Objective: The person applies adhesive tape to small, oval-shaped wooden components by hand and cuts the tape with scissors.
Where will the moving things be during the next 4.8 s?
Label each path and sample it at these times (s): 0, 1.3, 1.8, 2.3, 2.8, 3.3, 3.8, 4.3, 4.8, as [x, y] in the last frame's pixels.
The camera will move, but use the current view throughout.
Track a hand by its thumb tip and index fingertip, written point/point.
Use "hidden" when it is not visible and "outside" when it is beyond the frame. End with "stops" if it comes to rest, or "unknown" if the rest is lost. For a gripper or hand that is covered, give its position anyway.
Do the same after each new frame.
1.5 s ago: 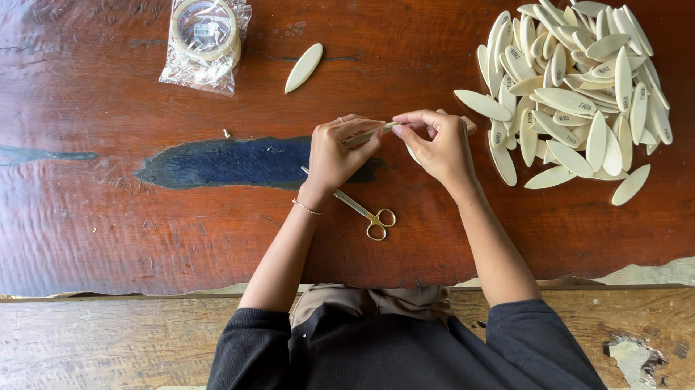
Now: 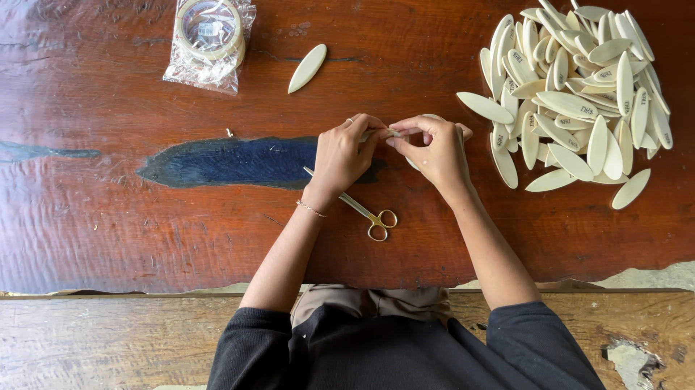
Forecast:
roll of masking tape: [427, 143] [414, 135] [425, 135] [419, 134] stops
gold-handled scissors: [354, 205] [354, 205] [354, 205] [359, 208] [393, 213] [389, 182] [386, 180] [387, 172] [463, 109]
oval wooden piece: [375, 134] [354, 136] [348, 133] [346, 132] [346, 135] [346, 136] [346, 136] [328, 115] [387, 128]
left hand: [384, 132]/[382, 130] [373, 130]/[371, 127] [370, 127]/[368, 129] [366, 128]/[365, 126] [360, 130]/[363, 119] [357, 127]/[360, 122] [355, 127]/[359, 122] [335, 96]/[340, 89] [375, 110]/[368, 92]
right hand: [390, 142]/[391, 130] [408, 171]/[410, 153] [408, 160]/[418, 158] [390, 235]/[385, 219] [416, 251]/[417, 236] [395, 210]/[385, 231] [381, 209]/[379, 222] [373, 209]/[376, 218] [398, 135]/[416, 140]

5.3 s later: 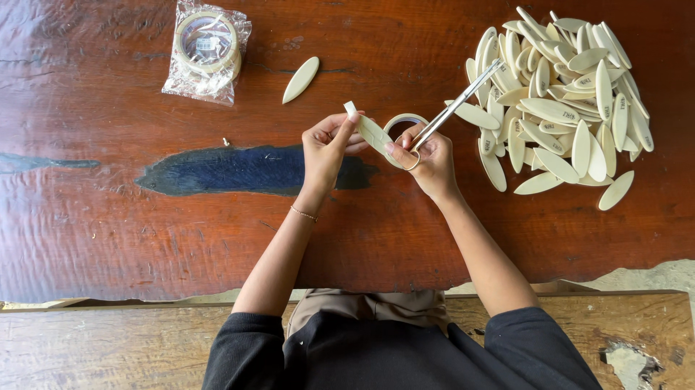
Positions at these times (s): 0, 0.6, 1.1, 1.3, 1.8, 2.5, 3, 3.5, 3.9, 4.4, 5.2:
gold-handled scissors: [445, 114] [445, 114] [444, 117] [445, 115] [440, 111] [442, 111] [445, 115] [459, 116] [469, 118] [423, 105] [380, 141]
oval wooden piece: [377, 138] [379, 138] [375, 138] [376, 138] [373, 143] [384, 143] [377, 160] [382, 171] [384, 158] [365, 137] [352, 130]
left hand: [359, 116]/[362, 115] [377, 132]/[371, 125] [383, 135]/[376, 131] [373, 129]/[377, 134] [364, 125]/[370, 113] [372, 134]/[377, 116] [379, 141]/[369, 136] [394, 155]/[386, 148] [396, 154]/[390, 140] [369, 129]/[367, 120] [349, 114]/[349, 110]
right hand: [389, 143]/[408, 148] [388, 145]/[405, 150] [385, 147]/[401, 152] [387, 146]/[403, 151] [384, 151]/[401, 155] [394, 149]/[412, 152] [390, 149]/[405, 151] [396, 144]/[417, 148] [400, 137]/[423, 143] [392, 148]/[405, 147] [376, 188]/[395, 184]

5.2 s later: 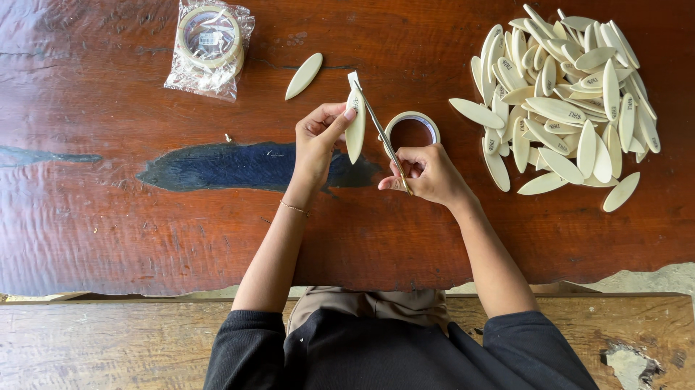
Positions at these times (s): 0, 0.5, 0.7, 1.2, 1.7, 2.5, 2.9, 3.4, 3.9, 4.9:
gold-handled scissors: [383, 138] [384, 137] [384, 137] [384, 136] [384, 133] [431, 109] [419, 109] [433, 102] [379, 146] [380, 138]
oval wooden piece: [355, 127] [357, 129] [357, 129] [355, 129] [353, 127] [354, 126] [376, 143] [351, 115] [321, 106] [332, 111]
left hand: [353, 111]/[353, 106] [356, 114]/[355, 108] [356, 114]/[355, 109] [356, 114]/[355, 108] [354, 113]/[352, 108] [357, 118]/[358, 110] [390, 152]/[386, 120] [374, 118]/[371, 120] [334, 104]/[338, 100] [346, 111]/[351, 105]
right hand: [379, 185]/[398, 182] [377, 185]/[397, 184] [376, 183]/[397, 184] [377, 178]/[397, 185] [375, 178]/[395, 184] [398, 143]/[399, 154] [391, 152]/[396, 142] [404, 136]/[404, 131] [373, 190]/[387, 193] [369, 179]/[388, 190]

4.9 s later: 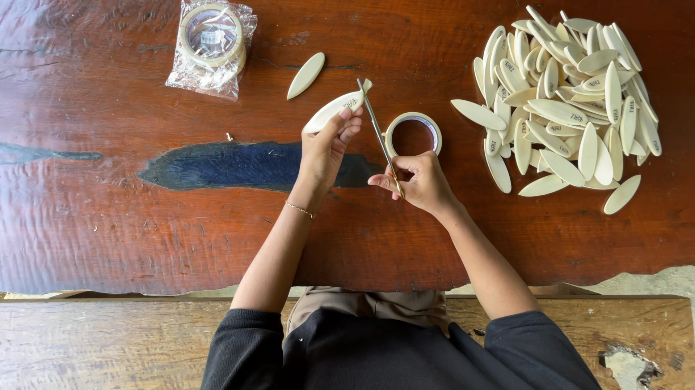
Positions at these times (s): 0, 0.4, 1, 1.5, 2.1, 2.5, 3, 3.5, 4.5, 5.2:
gold-handled scissors: [381, 139] [386, 140] [382, 145] [381, 145] [394, 133] [388, 138] [388, 136] [391, 129] [391, 126] [423, 117]
oval wooden piece: [333, 112] [328, 102] [327, 99] [326, 100] [343, 116] [355, 117] [356, 116] [359, 109] [369, 107] [386, 133]
small scrap of tape: [367, 86] [372, 86] [364, 93] [361, 93] [394, 75] [386, 82] [386, 79] [394, 73] [394, 72] [437, 64]
left hand: [348, 111]/[352, 106] [342, 109]/[343, 104] [342, 109]/[342, 104] [341, 109]/[342, 104] [353, 115]/[361, 112] [360, 117]/[369, 121] [361, 116]/[368, 129] [350, 107]/[366, 123] [360, 114]/[376, 135] [399, 138]/[401, 155]
right hand: [370, 180]/[389, 190] [378, 184]/[394, 188] [377, 192]/[396, 191] [375, 193]/[394, 194] [375, 178]/[387, 178] [370, 185]/[382, 182] [368, 181]/[384, 185] [371, 171]/[385, 181] [369, 168]/[381, 180] [393, 154]/[404, 111]

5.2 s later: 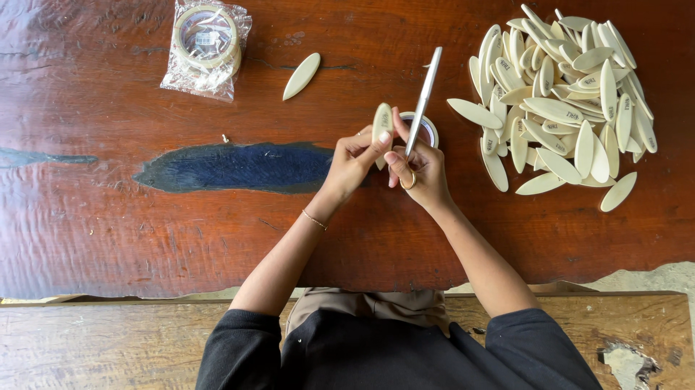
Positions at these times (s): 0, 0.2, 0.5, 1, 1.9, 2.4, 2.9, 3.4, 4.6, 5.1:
gold-handled scissors: [418, 116] [406, 120] [409, 114] [433, 107] [425, 108] [428, 111] [425, 104] [430, 103] [446, 99] [440, 96]
oval wooden piece: [381, 133] [367, 123] [348, 112] [358, 115] [365, 119] [359, 129] [361, 132] [364, 135] [383, 126] [387, 132]
small scrap of tape: [431, 63] [413, 64] [419, 58] [451, 50] [441, 49] [448, 54] [439, 46] [443, 48] [464, 42] [449, 42]
left hand: [394, 138]/[397, 155] [381, 125]/[390, 138] [355, 113]/[368, 104] [378, 127]/[379, 118] [383, 134]/[379, 129] [371, 123]/[372, 102] [389, 142]/[381, 108] [380, 131]/[387, 117] [365, 120]/[385, 115] [377, 127]/[390, 124]
right hand: [389, 154]/[399, 111] [380, 160]/[383, 122] [379, 151]/[378, 139] [398, 138]/[396, 137] [386, 148]/[391, 149] [391, 146]/[396, 134] [390, 145]/[394, 142] [391, 145]/[394, 142] [413, 129]/[412, 132] [410, 131]/[418, 147]

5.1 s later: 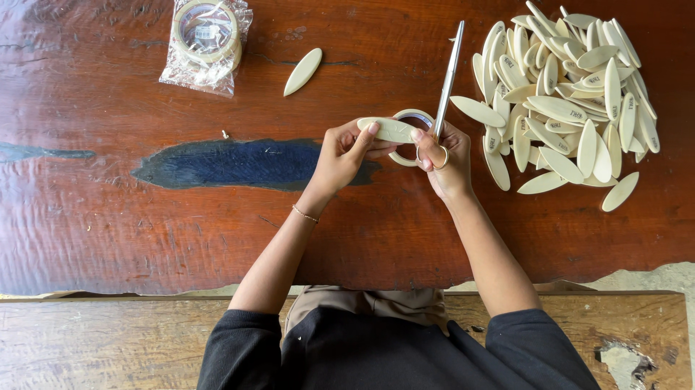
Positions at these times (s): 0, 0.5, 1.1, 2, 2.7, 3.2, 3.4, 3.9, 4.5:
gold-handled scissors: [445, 94] [421, 105] [433, 101] [430, 103] [450, 100] [442, 103] [434, 104] [404, 121] [402, 122]
oval wooden piece: [391, 130] [372, 127] [383, 125] [378, 129] [292, 65] [276, 74] stops
small scrap of tape: [455, 39] [427, 50] [443, 46] [443, 47] [474, 46] [465, 47] [457, 43] [360, 102] [329, 100]
left hand: [381, 124]/[394, 121] [395, 139]/[388, 105] [372, 127]/[380, 95] [368, 118]/[379, 107] [290, 84]/[284, 74] [270, 106]/[246, 57] [281, 112]/[267, 55] [336, 108]/[358, 94] [330, 102]/[326, 85]
right hand: [414, 128]/[421, 145] [398, 133]/[401, 149] [405, 130]/[411, 145] [400, 136]/[406, 149] [416, 123]/[410, 131] [410, 130]/[404, 141] [401, 137]/[407, 149] [406, 138]/[429, 127] [412, 136]/[432, 118]

